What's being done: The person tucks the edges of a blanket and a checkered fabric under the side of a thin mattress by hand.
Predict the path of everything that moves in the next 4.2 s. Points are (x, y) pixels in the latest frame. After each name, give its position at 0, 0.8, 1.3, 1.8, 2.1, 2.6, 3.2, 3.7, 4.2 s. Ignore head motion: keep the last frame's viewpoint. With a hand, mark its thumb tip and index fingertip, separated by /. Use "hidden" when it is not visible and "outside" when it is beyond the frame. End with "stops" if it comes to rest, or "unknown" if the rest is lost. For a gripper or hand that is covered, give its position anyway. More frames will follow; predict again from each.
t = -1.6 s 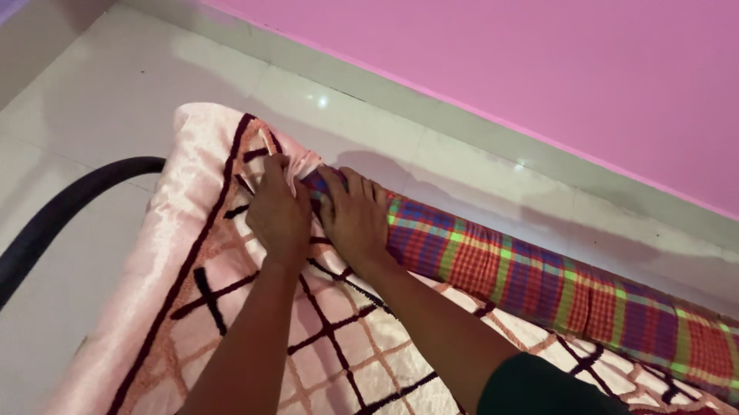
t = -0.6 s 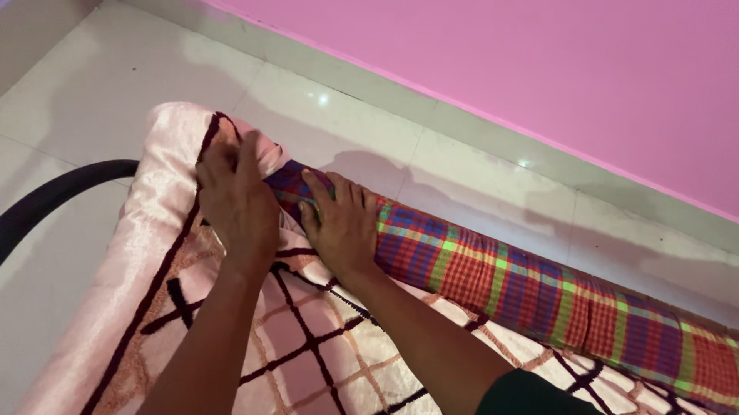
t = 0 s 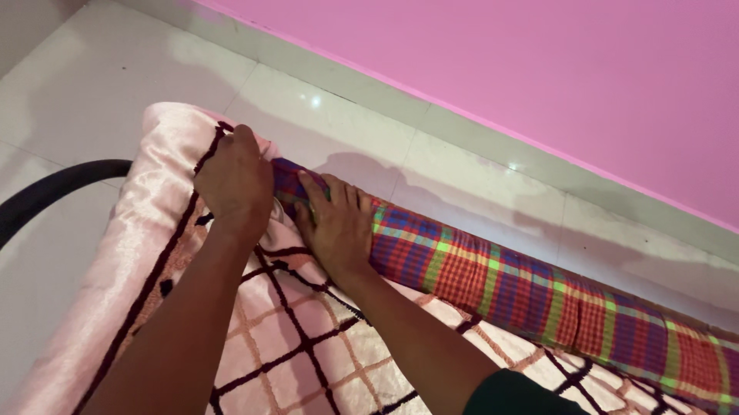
pink blanket with grid pattern: (271, 309) (273, 308) (271, 308) (267, 318) (263, 316) (251, 312) stops
thin checkered mattress: (508, 286) (510, 287) (487, 279) (483, 276) (472, 271) (454, 264) (456, 265) (444, 261) (440, 255)
left hand: (259, 154)/(248, 146) (275, 157)/(242, 146) (206, 154)/(192, 155) (224, 176)/(214, 172) (227, 178)/(215, 178) (233, 176)/(211, 169) (235, 141)/(209, 142) (179, 167)/(168, 141) (203, 162)/(169, 127)
right hand: (301, 206)/(307, 173) (303, 208)/(309, 174) (304, 206)/(310, 173) (303, 207)/(308, 179) (300, 206)/(303, 169) (247, 179)/(276, 160) (238, 181)/(277, 169) (239, 174)/(274, 166) (254, 177)/(269, 152)

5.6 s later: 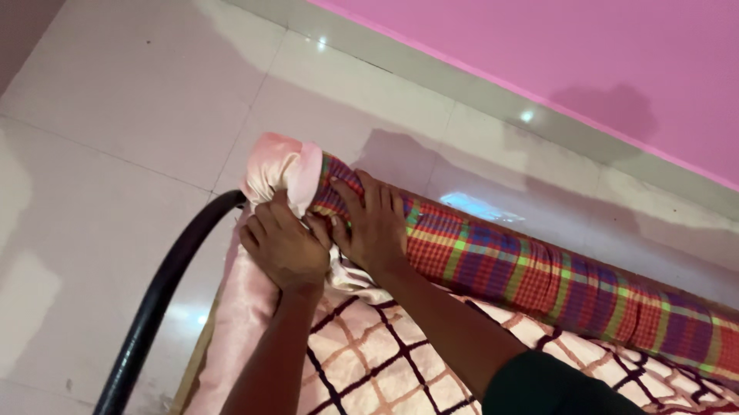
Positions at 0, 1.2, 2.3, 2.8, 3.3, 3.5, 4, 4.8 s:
pink blanket with grid pattern: (341, 334) (348, 317) (337, 318) (330, 320) (331, 321) (334, 323) (344, 320) (328, 303)
thin checkered mattress: (520, 274) (478, 248) (490, 260) (496, 262) (473, 253) (469, 255) (485, 258) (470, 253)
left hand: (311, 212)/(282, 192) (311, 211)/(280, 190) (308, 208)/(277, 187) (306, 208)/(276, 186) (307, 207)/(277, 186) (310, 204)/(280, 188) (303, 180)/(283, 196) (273, 148)/(263, 151)

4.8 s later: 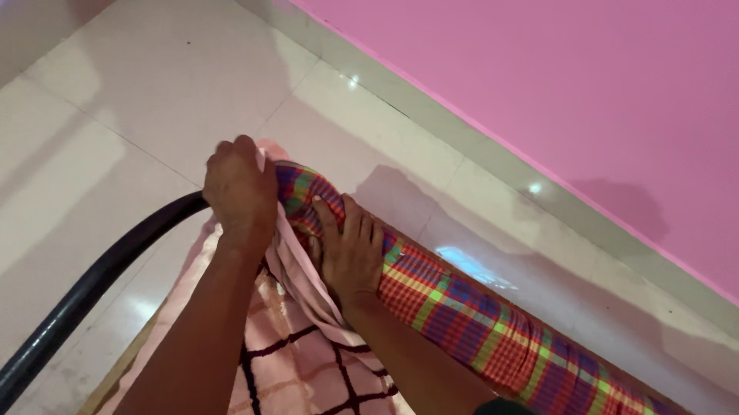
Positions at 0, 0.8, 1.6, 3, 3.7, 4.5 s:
pink blanket with grid pattern: (283, 329) (283, 348) (277, 362) (275, 354) (279, 362) (269, 365)
thin checkered mattress: (445, 305) (421, 289) (412, 287) (411, 286) (416, 291) (405, 282)
left hand: (266, 156)/(255, 156) (234, 196)/(218, 211) (285, 231)/(264, 252) (288, 230)/(278, 236) (289, 233)/(276, 230) (269, 226)/(253, 221)
right hand: (314, 233)/(320, 196) (310, 235)/(320, 196) (318, 237)/(323, 197) (318, 239)/(334, 207) (292, 242)/(280, 228) (281, 224)/(290, 230)

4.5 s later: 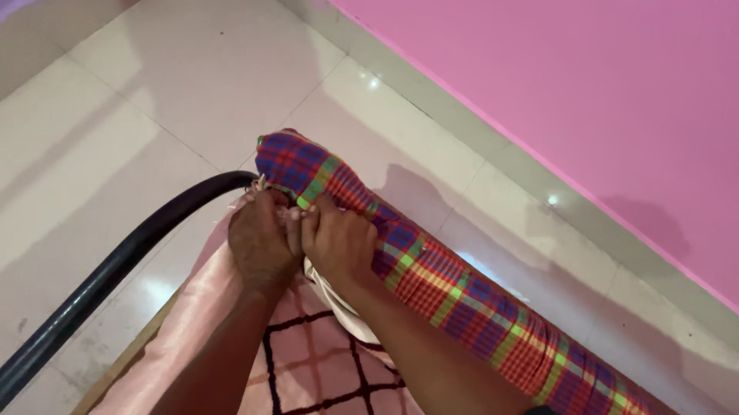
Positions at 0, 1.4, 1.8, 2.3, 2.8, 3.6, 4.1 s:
pink blanket with grid pattern: (289, 344) (292, 345) (297, 339) (297, 337) (301, 337) (290, 368) (290, 391)
thin checkered mattress: (427, 274) (462, 288) (459, 279) (441, 261) (415, 241) (374, 219) (395, 248)
left hand: (298, 209)/(282, 204) (299, 212)/(288, 203) (298, 211)/(287, 201) (296, 211)/(285, 203) (297, 210)/(287, 206) (295, 220)/(285, 228) (294, 249)/(286, 237)
right hand: (309, 207)/(317, 215) (313, 208)/(321, 226) (311, 207)/(318, 226) (315, 207)/(320, 225) (313, 208)/(313, 225) (306, 213)/(316, 227) (301, 242)/(300, 222)

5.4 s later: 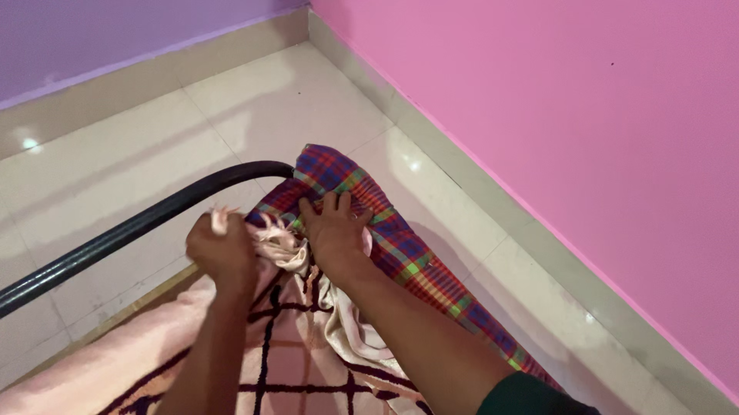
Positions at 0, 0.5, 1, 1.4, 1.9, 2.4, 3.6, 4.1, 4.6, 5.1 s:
pink blanket with grid pattern: (283, 340) (274, 346) (260, 353) (259, 358) (256, 372) (244, 370) (225, 382) (243, 377) (248, 372) (242, 375)
thin checkered mattress: (404, 248) (402, 251) (390, 241) (399, 246) (398, 247) (396, 245) (389, 269) (399, 261) (407, 273) (395, 276)
left hand: (233, 220)/(234, 221) (269, 224)/(253, 218) (264, 243)/(244, 246) (243, 264)/(239, 256) (267, 270)/(249, 236) (264, 270)/(240, 230) (252, 259)/(240, 253) (254, 262)/(245, 247) (256, 258)/(243, 250) (253, 259)/(238, 248)
right hand: (321, 238)/(305, 196) (315, 235)/(305, 196) (313, 248)/(305, 197) (322, 239)/(311, 198) (320, 234)/(314, 200) (316, 223)/(322, 205) (268, 285)/(273, 256) (274, 246)/(288, 266) (290, 258)/(311, 274) (259, 244)/(278, 248)

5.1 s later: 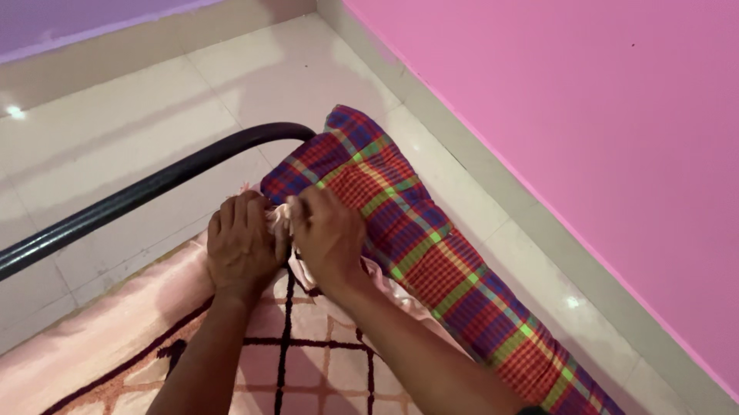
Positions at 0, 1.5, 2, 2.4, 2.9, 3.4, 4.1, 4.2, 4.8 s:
pink blanket with grid pattern: (271, 329) (245, 338) (239, 355) (249, 356) (235, 364) (232, 368) (237, 368) (242, 366) (226, 378)
thin checkered mattress: (421, 240) (412, 222) (411, 225) (419, 225) (407, 225) (410, 226) (409, 228) (408, 227) (403, 222)
left hand: (281, 219)/(265, 208) (268, 202)/(242, 223) (188, 205)/(191, 199) (215, 216)/(194, 236) (165, 231)/(163, 228) (191, 254)/(190, 230) (202, 235)/(195, 244) (191, 226)/(179, 246) (176, 264)/(168, 257)
right hand: (290, 202)/(306, 210) (257, 220)/(293, 239) (228, 248)/(277, 259) (245, 264)/(274, 261) (221, 261)/(263, 251) (224, 260)/(267, 259) (226, 261)/(267, 257) (228, 260)/(268, 255) (224, 263)/(264, 259)

